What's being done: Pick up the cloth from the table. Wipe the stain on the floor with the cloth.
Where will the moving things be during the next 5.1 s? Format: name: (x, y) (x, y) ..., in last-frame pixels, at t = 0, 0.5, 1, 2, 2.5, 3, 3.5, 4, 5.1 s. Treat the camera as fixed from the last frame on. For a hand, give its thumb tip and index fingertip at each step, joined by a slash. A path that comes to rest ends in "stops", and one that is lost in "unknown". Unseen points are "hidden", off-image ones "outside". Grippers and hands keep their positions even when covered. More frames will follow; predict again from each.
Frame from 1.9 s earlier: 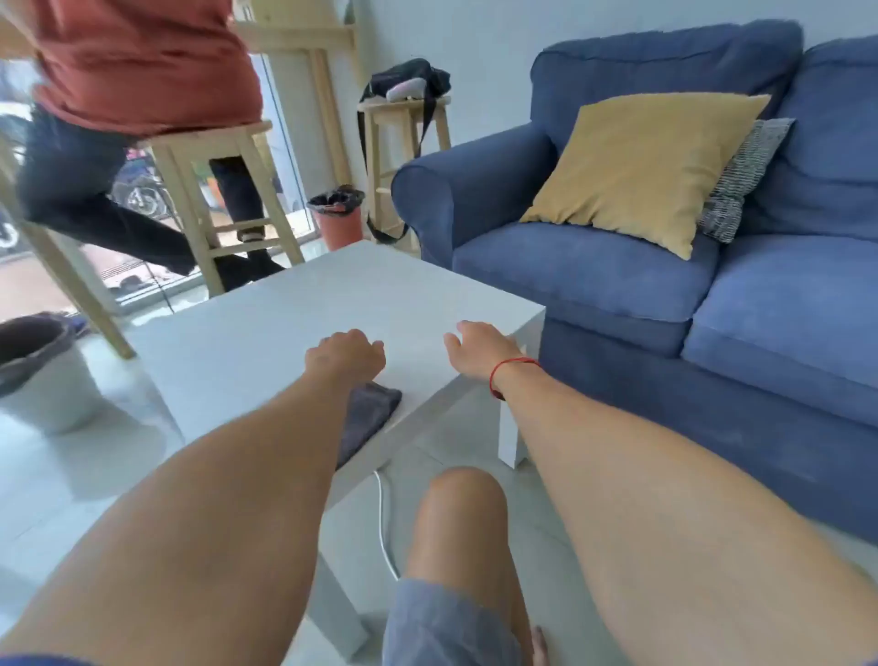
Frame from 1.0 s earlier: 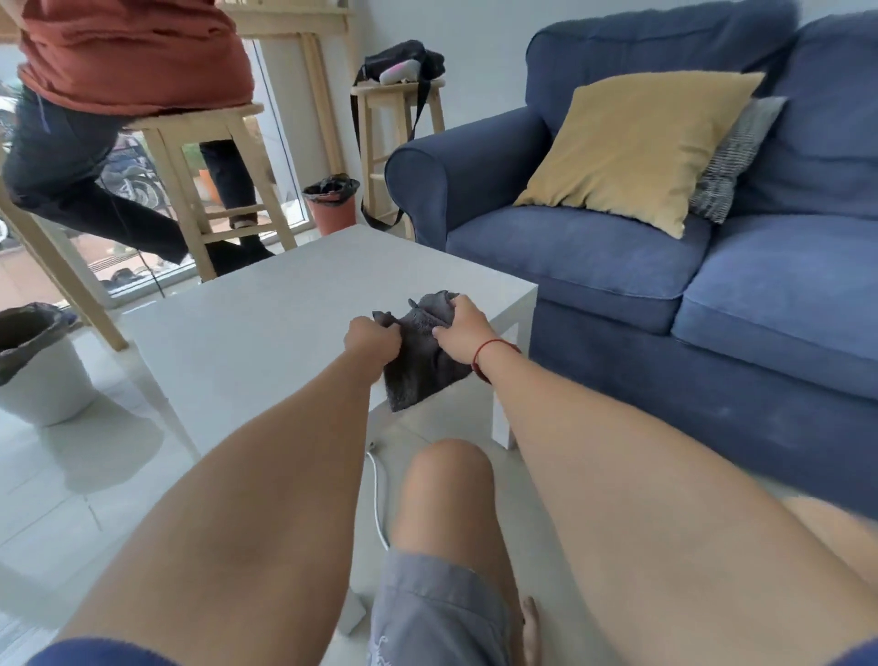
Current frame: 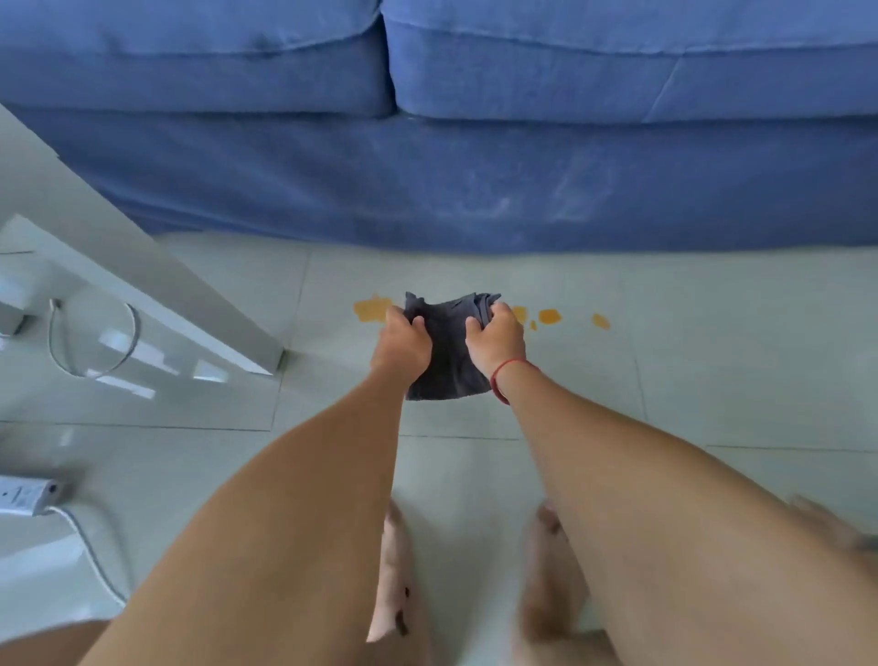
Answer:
dark gray cloth: (449, 347) (455, 369) (458, 339) (443, 308) (449, 353) (421, 319) (455, 320) (425, 330) (420, 309)
left hand: (416, 317)/(404, 324) (384, 341)/(350, 325) (371, 343)/(337, 321) (370, 345)/(338, 320) (345, 343)/(324, 318) stops
right hand: (473, 317)/(482, 320) (431, 359)/(450, 323) (434, 332)/(445, 310) (407, 310)/(420, 285) (418, 358)/(427, 328) (378, 329)/(396, 297) (422, 321)/(429, 293) (405, 342)/(395, 323) (382, 313)/(393, 286)

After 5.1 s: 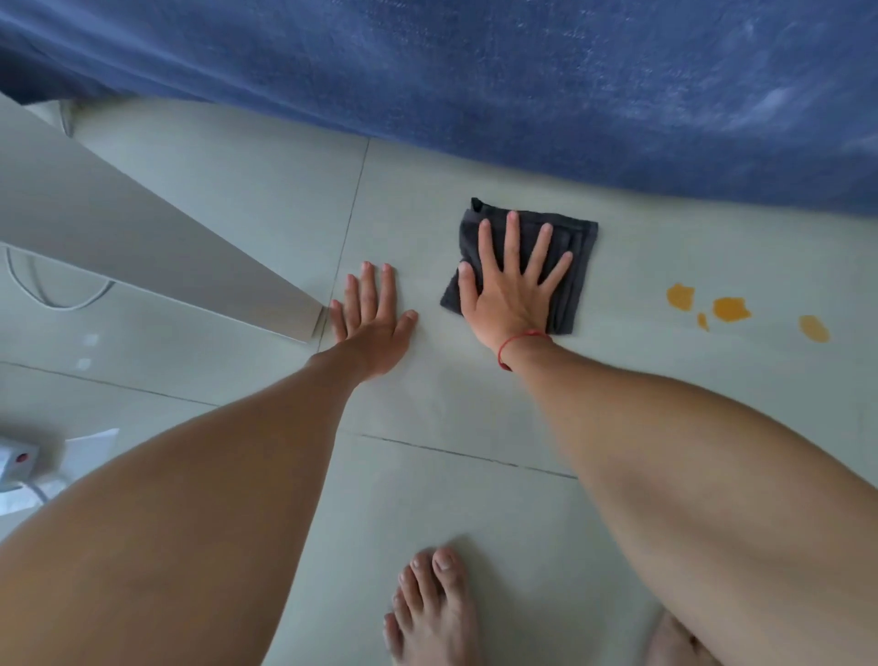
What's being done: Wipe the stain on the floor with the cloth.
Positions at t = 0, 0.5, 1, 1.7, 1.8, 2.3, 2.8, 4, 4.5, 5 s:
dark gray cloth: (521, 268) (556, 317) (715, 311) (713, 364) (764, 366) (679, 322) (745, 298) (558, 332) (624, 295) (548, 326)
left hand: (407, 309)/(385, 264) (433, 305)/(409, 251) (537, 296)/(504, 248) (600, 297)/(580, 253) (598, 303)/(577, 258) (599, 302)/(582, 255) (597, 300)/(582, 256) (474, 291)/(452, 248) (420, 312)/(392, 272) (410, 313)/(389, 271)
right hand: (468, 270)/(488, 227) (522, 330)/(523, 288) (672, 313)/(686, 274) (678, 371)/(676, 332) (723, 363)/(730, 325) (637, 326)/(639, 294) (697, 278)/(718, 250) (528, 348)/(522, 316) (573, 278)/(597, 246) (530, 350)/(518, 314)

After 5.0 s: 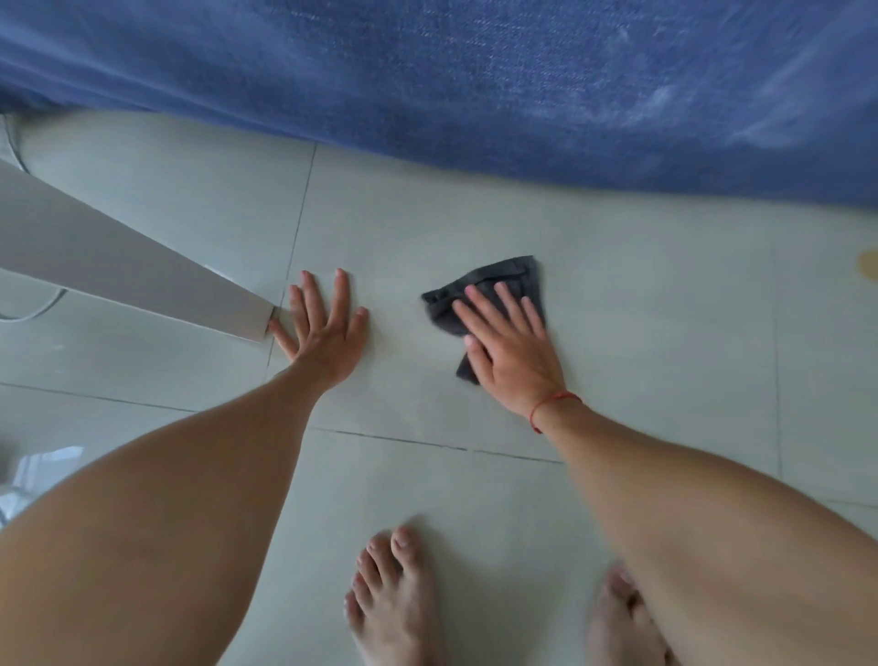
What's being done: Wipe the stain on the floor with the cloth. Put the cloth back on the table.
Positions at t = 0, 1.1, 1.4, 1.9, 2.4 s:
dark gray cloth: (491, 316) (570, 281) (516, 297) (512, 300) (510, 414)
left hand: (359, 309)/(338, 270) (350, 310)/(331, 271) (366, 300)/(339, 267) (495, 292)/(461, 279) (488, 408)/(457, 395)
right hand: (474, 339)/(463, 305) (520, 279)/(537, 247) (493, 288)/(511, 254) (530, 282)/(550, 289) (553, 392)/(571, 383)

